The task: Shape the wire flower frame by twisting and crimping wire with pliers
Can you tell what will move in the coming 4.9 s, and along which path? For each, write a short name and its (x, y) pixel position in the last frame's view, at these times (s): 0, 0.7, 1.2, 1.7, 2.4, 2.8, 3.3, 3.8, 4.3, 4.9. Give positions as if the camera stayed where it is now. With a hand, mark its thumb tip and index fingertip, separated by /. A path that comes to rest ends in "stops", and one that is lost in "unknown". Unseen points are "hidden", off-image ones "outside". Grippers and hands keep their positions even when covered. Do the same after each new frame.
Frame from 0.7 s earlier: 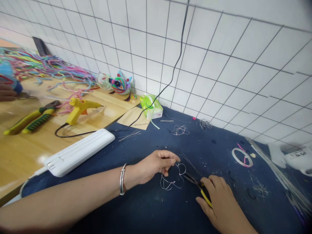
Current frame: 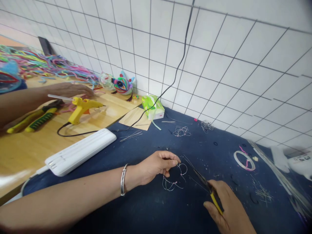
wire flower frame: (175, 176) (170, 179) (169, 180) (167, 182) (167, 178) (167, 182) (166, 184) (167, 184) (169, 181) (172, 177)
yellow-handled needle-nose pliers: (211, 190) (191, 179) (191, 178) (188, 179) (191, 178) (191, 178) (189, 180) (189, 179) (191, 181) (193, 182)
left hand: (179, 163)/(180, 163) (177, 163)/(176, 165) (175, 167)/(175, 165) (174, 168)/(174, 166) (174, 165)/(173, 163) (175, 167)/(174, 166) (175, 171)/(174, 169) (176, 170)/(175, 168) (177, 167)/(176, 167) (178, 166)/(178, 166)
right hand: (207, 202)/(209, 184) (200, 184)/(191, 175) (199, 185)/(190, 174) (198, 186)/(189, 175) (197, 183)/(191, 174) (197, 183)/(191, 174) (198, 185)/(190, 177) (195, 183)/(190, 175) (193, 184)/(192, 175) (194, 186)/(193, 178)

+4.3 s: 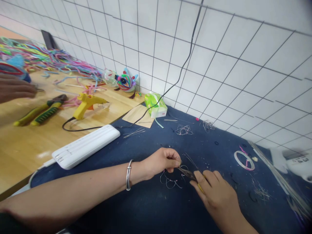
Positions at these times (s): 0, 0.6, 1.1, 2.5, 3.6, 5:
wire flower frame: (173, 177) (176, 173) (177, 172) (178, 171) (178, 172) (179, 176)
yellow-handled needle-nose pliers: (194, 178) (196, 179) (196, 178) (195, 186) (204, 180) (194, 184)
right hand: (196, 181)/(195, 173) (196, 183)/(195, 175) (196, 182)/(195, 174) (194, 183)/(188, 196) (202, 187)/(203, 173) (194, 189)/(192, 176)

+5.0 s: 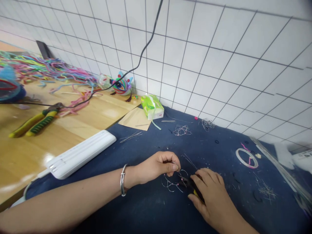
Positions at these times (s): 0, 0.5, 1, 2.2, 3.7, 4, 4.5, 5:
wire flower frame: (175, 181) (178, 189) (175, 192) (173, 189) (176, 194) (176, 192) (175, 193) (174, 187)
left hand: (179, 166)/(179, 169) (182, 176)/(183, 178) (179, 174)/(180, 177) (180, 168)/(180, 173) (182, 173)/(181, 179) (181, 174)/(180, 179) (181, 171)/(179, 176) (180, 165)/(177, 170)
right hand: (193, 193)/(191, 179) (188, 188)/(186, 192) (185, 187)/(185, 193) (186, 184)/(185, 190) (185, 183)/(186, 192) (183, 184)/(184, 187) (183, 186)/(182, 189) (185, 182)/(184, 178)

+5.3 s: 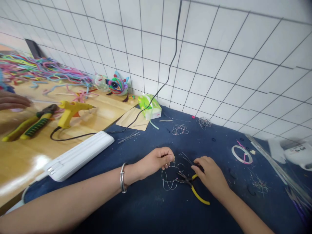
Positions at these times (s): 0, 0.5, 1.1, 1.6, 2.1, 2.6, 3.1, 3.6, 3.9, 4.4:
wire flower frame: (172, 175) (171, 171) (174, 167) (173, 168) (174, 166) (172, 170) (171, 174) (171, 173) (174, 166) (175, 168)
yellow-handled needle-nose pliers: (192, 185) (192, 185) (192, 185) (192, 185) (189, 180) (194, 183) (199, 186) (199, 186) (199, 186) (194, 184)
left hand: (175, 157)/(172, 161) (173, 152)/(173, 158) (173, 149)/(172, 155) (172, 149)/(172, 155) (169, 149)/(169, 155) (174, 161)/(173, 167) (175, 165)/(172, 171) (177, 164)/(173, 170) (174, 157)/(172, 163) (173, 157)/(171, 163)
right hand: (195, 166)/(195, 165) (195, 162)/(194, 165) (193, 162)/(192, 166) (186, 187)/(186, 174) (192, 184)/(189, 178) (179, 170)/(175, 172) (180, 175)/(174, 175) (179, 174)/(173, 174) (185, 182)/(185, 165) (202, 191)/(194, 182)

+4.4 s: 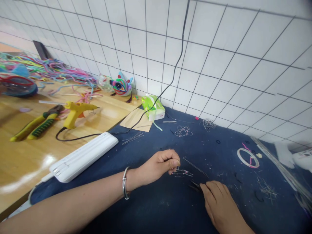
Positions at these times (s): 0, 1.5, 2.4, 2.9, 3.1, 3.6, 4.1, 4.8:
wire flower frame: (181, 172) (176, 175) (183, 184) (184, 181) (183, 183) (184, 183) (185, 180) (185, 180)
yellow-handled needle-nose pliers: (200, 189) (208, 198) stops
short straight wire piece: hidden (193, 155) (189, 168) stops
left hand: (179, 161)/(177, 167) (179, 156)/(180, 161) (181, 172)/(186, 168) (182, 174)/(185, 167) (182, 168)/(186, 166) (179, 169)/(183, 166) (180, 166)/(183, 163) (185, 170)/(183, 166)
right hand: (208, 196)/(200, 186) (201, 161)/(195, 158) (192, 168)/(198, 177) (193, 168)/(198, 178) (193, 169)/(198, 179) (194, 168)/(197, 177) (195, 166)/(198, 176) (194, 168)/(196, 178)

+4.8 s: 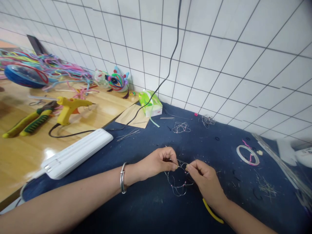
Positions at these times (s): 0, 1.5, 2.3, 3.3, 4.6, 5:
wire flower frame: (179, 178) (171, 181) (170, 184) (171, 179) (165, 188) (167, 183)
yellow-handled needle-nose pliers: (204, 200) (204, 200) (204, 200) (213, 197) (182, 151) (195, 154)
short straight wire piece: (182, 163) (180, 160) (183, 162) (184, 155) (176, 161) (174, 149)
left hand: (179, 168)/(177, 164) (177, 163)/(175, 166) (179, 167)/(175, 165) (174, 159)/(174, 157) (177, 169)/(177, 166) (174, 163)/(172, 162)
right hand: (189, 166)/(191, 176) (187, 168)/(183, 173) (190, 165)/(187, 157) (218, 201)/(214, 197) (177, 153)/(178, 154) (190, 156)/(188, 159)

